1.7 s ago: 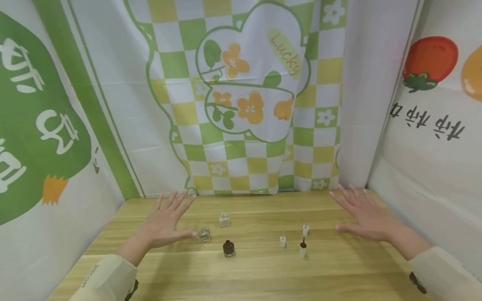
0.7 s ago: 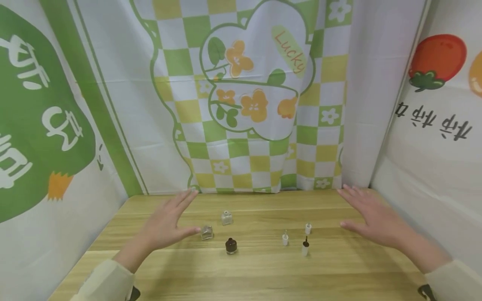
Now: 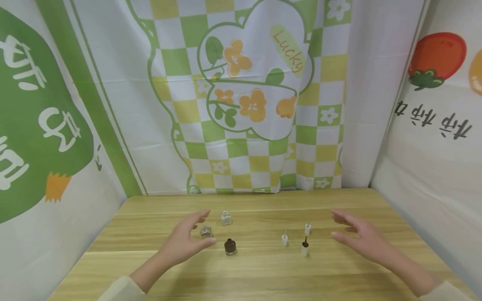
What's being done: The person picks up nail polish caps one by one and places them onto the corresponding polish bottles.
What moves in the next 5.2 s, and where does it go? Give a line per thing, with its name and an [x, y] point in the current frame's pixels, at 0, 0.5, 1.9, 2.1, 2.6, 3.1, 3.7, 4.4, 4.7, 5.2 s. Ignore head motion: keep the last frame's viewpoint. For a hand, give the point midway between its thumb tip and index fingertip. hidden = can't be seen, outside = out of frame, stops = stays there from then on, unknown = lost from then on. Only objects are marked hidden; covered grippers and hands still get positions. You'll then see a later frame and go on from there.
dark red nail polish bottle: [230, 247] [230, 247] [231, 245] [231, 246] [231, 246] [231, 245] [229, 240] [229, 235] [233, 236] [239, 239]
white polish cap with dark brush: [304, 249] [304, 249] [306, 248] [306, 249] [305, 249] [306, 249] [307, 241] [308, 231] [307, 231] [302, 232]
left hand: [208, 222] [217, 230] [226, 244] [226, 244] [226, 244] [226, 244] [224, 240] [224, 234] [228, 235] [236, 237]
right hand: [323, 220] [317, 228] [297, 244] [296, 245] [294, 246] [295, 247] [297, 240] [298, 231] [296, 230] [292, 231]

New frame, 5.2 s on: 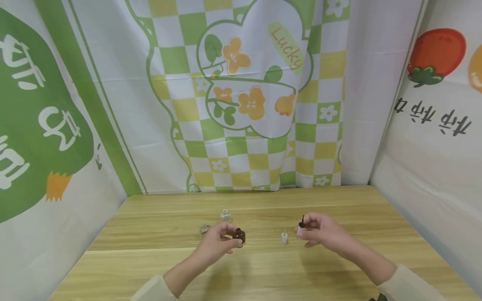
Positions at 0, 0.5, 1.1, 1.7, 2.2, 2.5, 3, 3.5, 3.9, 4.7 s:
dark red nail polish bottle: [239, 237] [249, 242] [255, 245] [257, 247] [258, 248] [258, 249] [259, 250] stops
white polish cap with dark brush: [301, 229] [295, 231] [290, 235] [289, 239] [287, 239] [286, 241] [285, 241] [283, 242] [281, 239] [272, 240]
left hand: [235, 235] [244, 239] [251, 243] [254, 245] [255, 247] [256, 247] [256, 248] [257, 250] stops
right hand: [291, 229] [284, 232] [278, 236] [276, 240] [275, 242] [275, 242] [274, 243] [271, 243] [269, 241] [260, 242]

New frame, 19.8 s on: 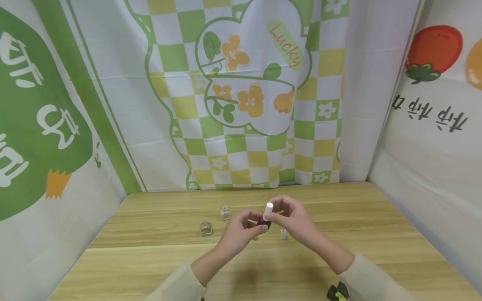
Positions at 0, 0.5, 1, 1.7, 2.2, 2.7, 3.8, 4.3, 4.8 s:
dark red nail polish bottle: [264, 223] [267, 208] [268, 202] [268, 200] [269, 202] [270, 205] stops
white polish cap with dark brush: [268, 211] [270, 196] [270, 191] [269, 192] [270, 194] [271, 197] stops
left hand: [260, 220] [262, 206] [262, 199] [261, 199] [263, 201] [263, 204] [262, 206] [262, 206] [261, 202]
right hand: [259, 210] [262, 194] [262, 189] [262, 189] [263, 191] stops

